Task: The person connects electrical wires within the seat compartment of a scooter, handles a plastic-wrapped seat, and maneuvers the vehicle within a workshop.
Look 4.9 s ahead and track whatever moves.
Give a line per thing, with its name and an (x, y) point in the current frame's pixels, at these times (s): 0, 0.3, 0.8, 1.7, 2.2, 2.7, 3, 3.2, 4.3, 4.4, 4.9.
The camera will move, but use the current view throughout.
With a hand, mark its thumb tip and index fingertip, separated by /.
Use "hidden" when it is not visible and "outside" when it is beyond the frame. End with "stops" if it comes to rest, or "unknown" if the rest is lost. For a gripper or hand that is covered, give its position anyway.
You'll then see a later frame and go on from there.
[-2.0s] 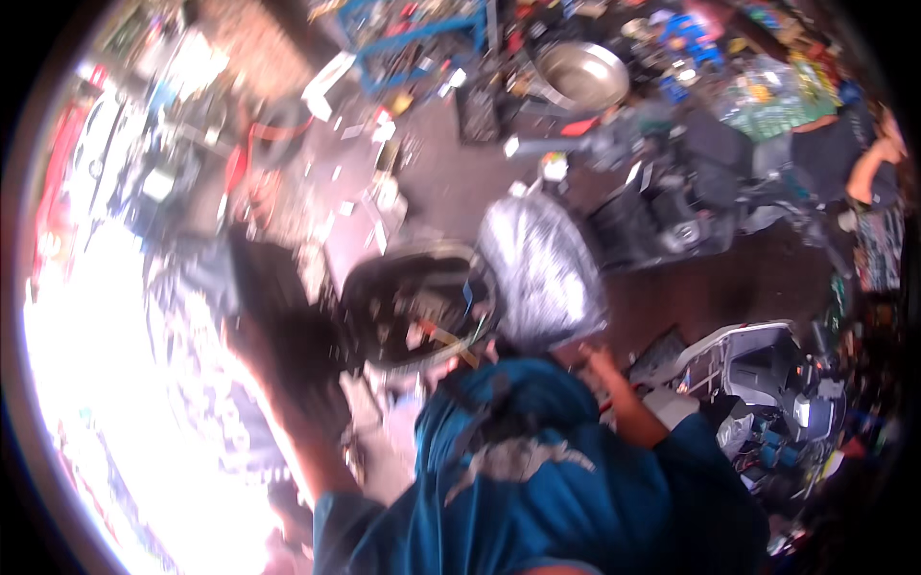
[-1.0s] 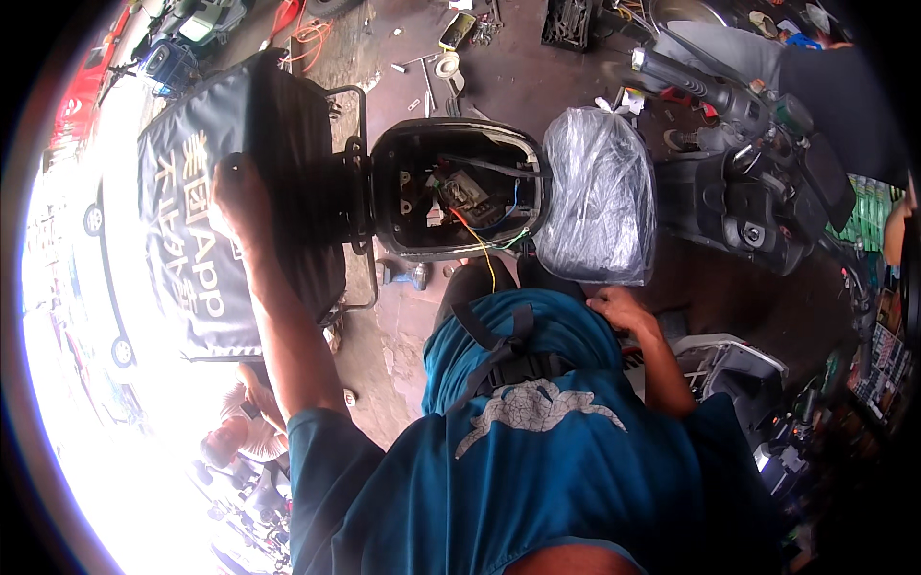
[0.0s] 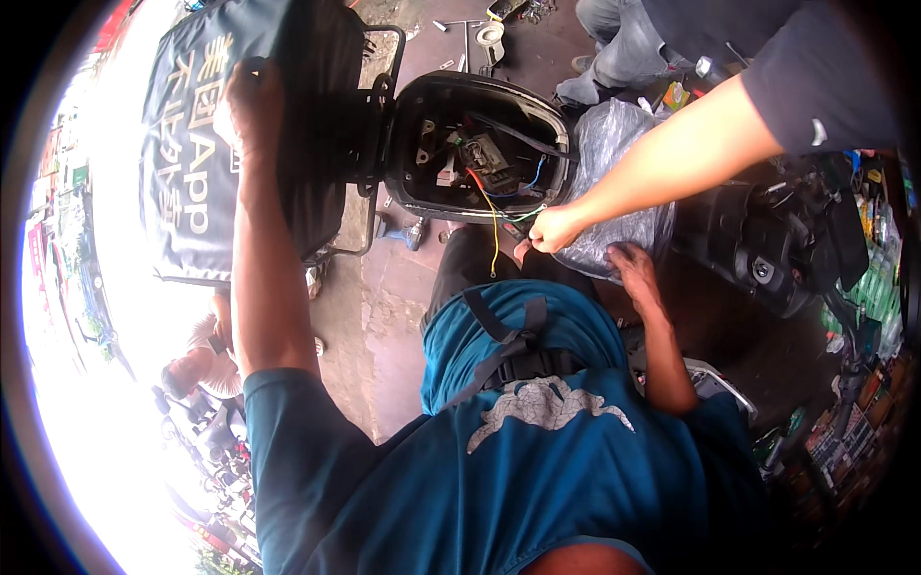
left hand: (265, 59)/(263, 62) (271, 59)/(269, 62) (279, 52)/(277, 58) (293, 62)/(289, 72) (382, 27)/(366, 12) outside outside outside (197, 215)/(182, 204) (188, 215)/(181, 204) (194, 222)/(186, 207)
right hand: (610, 250)/(610, 249) (605, 248)/(604, 247) (594, 253)/(595, 254) (570, 272)/(570, 273) (591, 268)/(590, 269) (598, 254)/(597, 254) (613, 268)/(614, 269) (605, 278)/(607, 281) (573, 274)/(579, 266) (571, 275)/(576, 268) (583, 261)/(588, 257)

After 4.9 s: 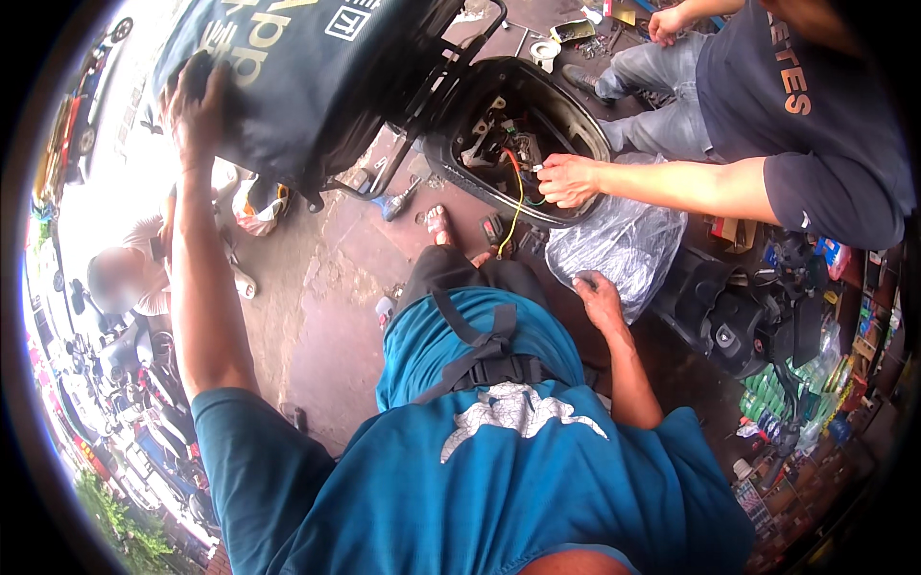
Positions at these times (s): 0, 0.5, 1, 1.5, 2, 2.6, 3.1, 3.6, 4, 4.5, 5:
green wire with white plastic connector: (537, 168) (537, 168) (537, 168) (537, 168) (537, 168) (537, 168) (537, 168) (537, 168) (537, 168) (537, 168) (558, 187)
right hand: (578, 281)/(581, 278) (572, 285)/(576, 280) (574, 284)/(578, 282) (574, 283)/(578, 279) (572, 283)/(577, 279) (568, 286)/(573, 283) (569, 282)/(573, 278) (569, 279)/(574, 276) (566, 275)/(570, 271) (551, 241)/(557, 228) (570, 198)/(568, 185)

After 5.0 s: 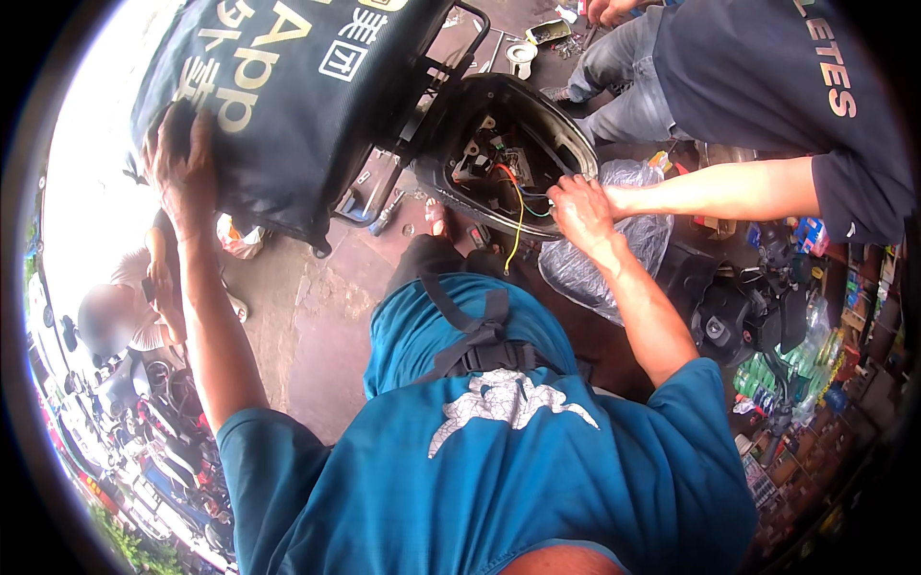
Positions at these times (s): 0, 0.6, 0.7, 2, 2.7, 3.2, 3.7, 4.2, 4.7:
green wire with white plastic connector: (551, 204) (555, 175) (556, 176) (563, 181) (555, 192) (548, 204) (554, 196) (553, 204) (548, 207)
yellow wire with red end: (521, 211) (497, 181) (497, 179) (499, 181) (502, 186) (496, 190) (496, 189) (496, 200) (496, 202)
left hand: (203, 118)/(189, 100) (507, 212)/(509, 201) (513, 206)/(516, 195) (544, 201)/(543, 193) (537, 204)/(538, 209) (525, 231)/(522, 234) (526, 214)/(531, 225) (529, 222)/(536, 235) (528, 224)/(535, 237)
right hand: (560, 210)/(558, 197) (546, 200)/(542, 182) (546, 199)/(541, 181) (556, 193)/(545, 186) (546, 206)/(540, 196) (537, 222)/(534, 206) (543, 215)/(536, 205) (543, 226)/(535, 218) (542, 227)/(532, 221)

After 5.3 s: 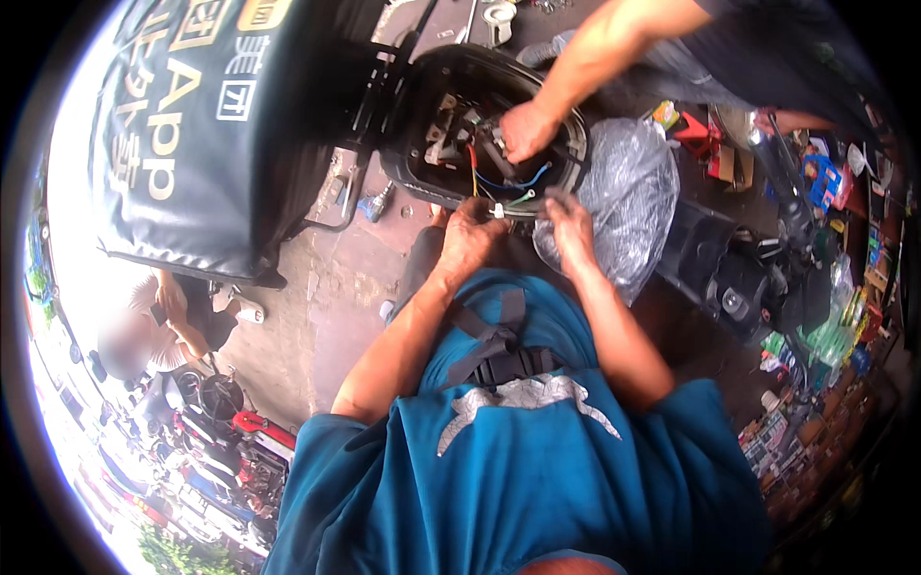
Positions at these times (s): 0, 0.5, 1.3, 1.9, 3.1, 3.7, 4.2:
green wire with white plastic connector: (498, 210) (476, 207) (466, 201) (491, 216) (480, 232) (478, 238) (477, 243)
yellow wire with red end: (475, 185) (466, 186) (458, 181) (461, 190) (461, 194) (457, 204) (461, 202)
left hand: (507, 223)/(495, 206) (470, 220)/(463, 206) (469, 214)/(460, 204) (495, 217)/(488, 199) (482, 230)/(477, 217) (474, 231)/(468, 228) (475, 235)/(484, 234)
right hand: (548, 200)/(544, 192) (525, 182)/(525, 163) (532, 198)/(531, 183) (496, 205)/(490, 191) (490, 218)/(481, 210) (486, 224)/(477, 218) (489, 230)/(482, 222)

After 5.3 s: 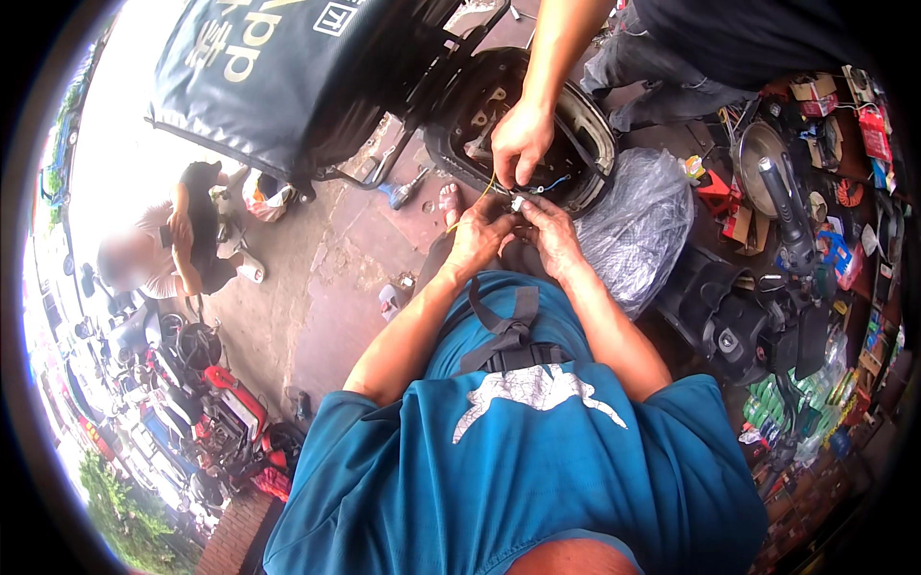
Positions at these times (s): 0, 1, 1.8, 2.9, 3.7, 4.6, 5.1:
green wire with white plastic connector: (517, 203) (561, 196) stops
yellow wire with red end: (489, 185) (529, 178) stops
left hand: (514, 223)/(521, 214) (472, 218)/(470, 209) (255, 92)/(247, 86) (279, 87)/(272, 82) (286, 85)/(277, 80) (447, 163)/(453, 150) (230, 88)/(228, 80)
right hand: (526, 204)/(516, 197) (580, 183)/(581, 172) (596, 234)/(594, 228) (597, 242)/(596, 239) (590, 216)/(588, 212) (577, 204)/(575, 199) (574, 204)/(576, 199)

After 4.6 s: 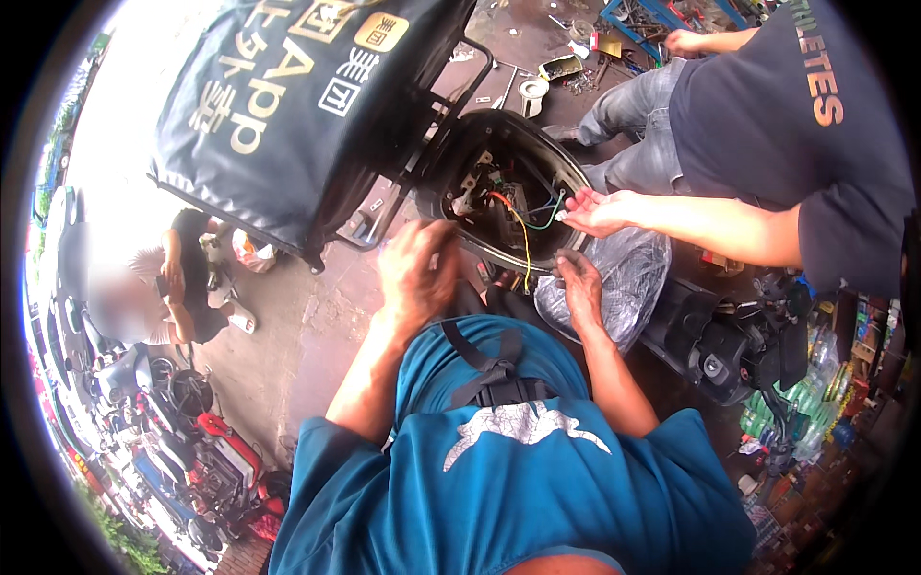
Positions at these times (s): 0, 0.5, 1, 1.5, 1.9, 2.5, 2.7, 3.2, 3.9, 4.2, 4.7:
left hand: (445, 237)/(451, 226) (236, 159)/(234, 149) (265, 133)/(259, 129) (267, 130)/(257, 126) (258, 134)/(247, 125) (254, 135)/(249, 133) (253, 137)/(247, 133) (256, 132)/(251, 130) (252, 135)/(242, 134) (258, 133)/(248, 131) (256, 136)/(249, 129)
right hand: (560, 258)/(558, 253) (557, 257)/(559, 251) (597, 265)/(597, 258) (609, 254)/(618, 241) (569, 288)/(578, 276) (623, 281)/(648, 284) stops

